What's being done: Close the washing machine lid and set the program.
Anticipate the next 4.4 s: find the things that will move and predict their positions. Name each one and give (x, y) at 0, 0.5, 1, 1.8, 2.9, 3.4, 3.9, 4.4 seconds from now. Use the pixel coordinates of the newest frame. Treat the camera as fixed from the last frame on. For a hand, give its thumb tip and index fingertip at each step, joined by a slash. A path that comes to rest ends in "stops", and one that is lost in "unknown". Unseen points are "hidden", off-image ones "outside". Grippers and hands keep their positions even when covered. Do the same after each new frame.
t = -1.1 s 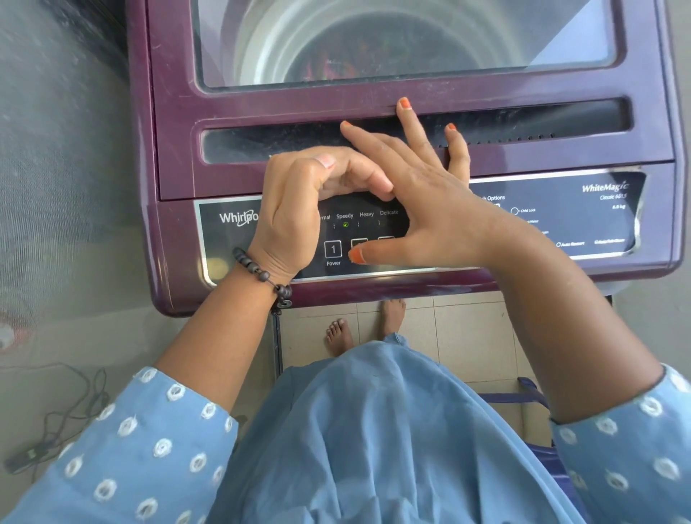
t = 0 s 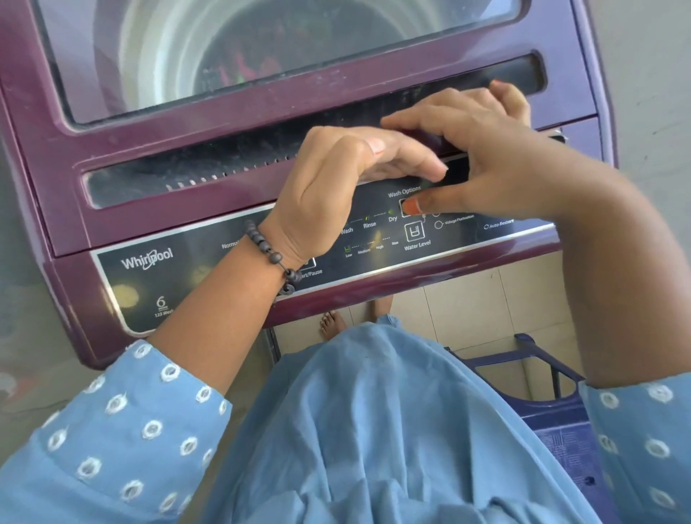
right hand: (408, 202)/(383, 119) (397, 203)/(378, 123) (416, 199)/(377, 129) (290, 256)/(285, 140) (276, 299)/(281, 144) (279, 299)/(280, 142) (278, 297)/(284, 133) (271, 220)/(296, 123)

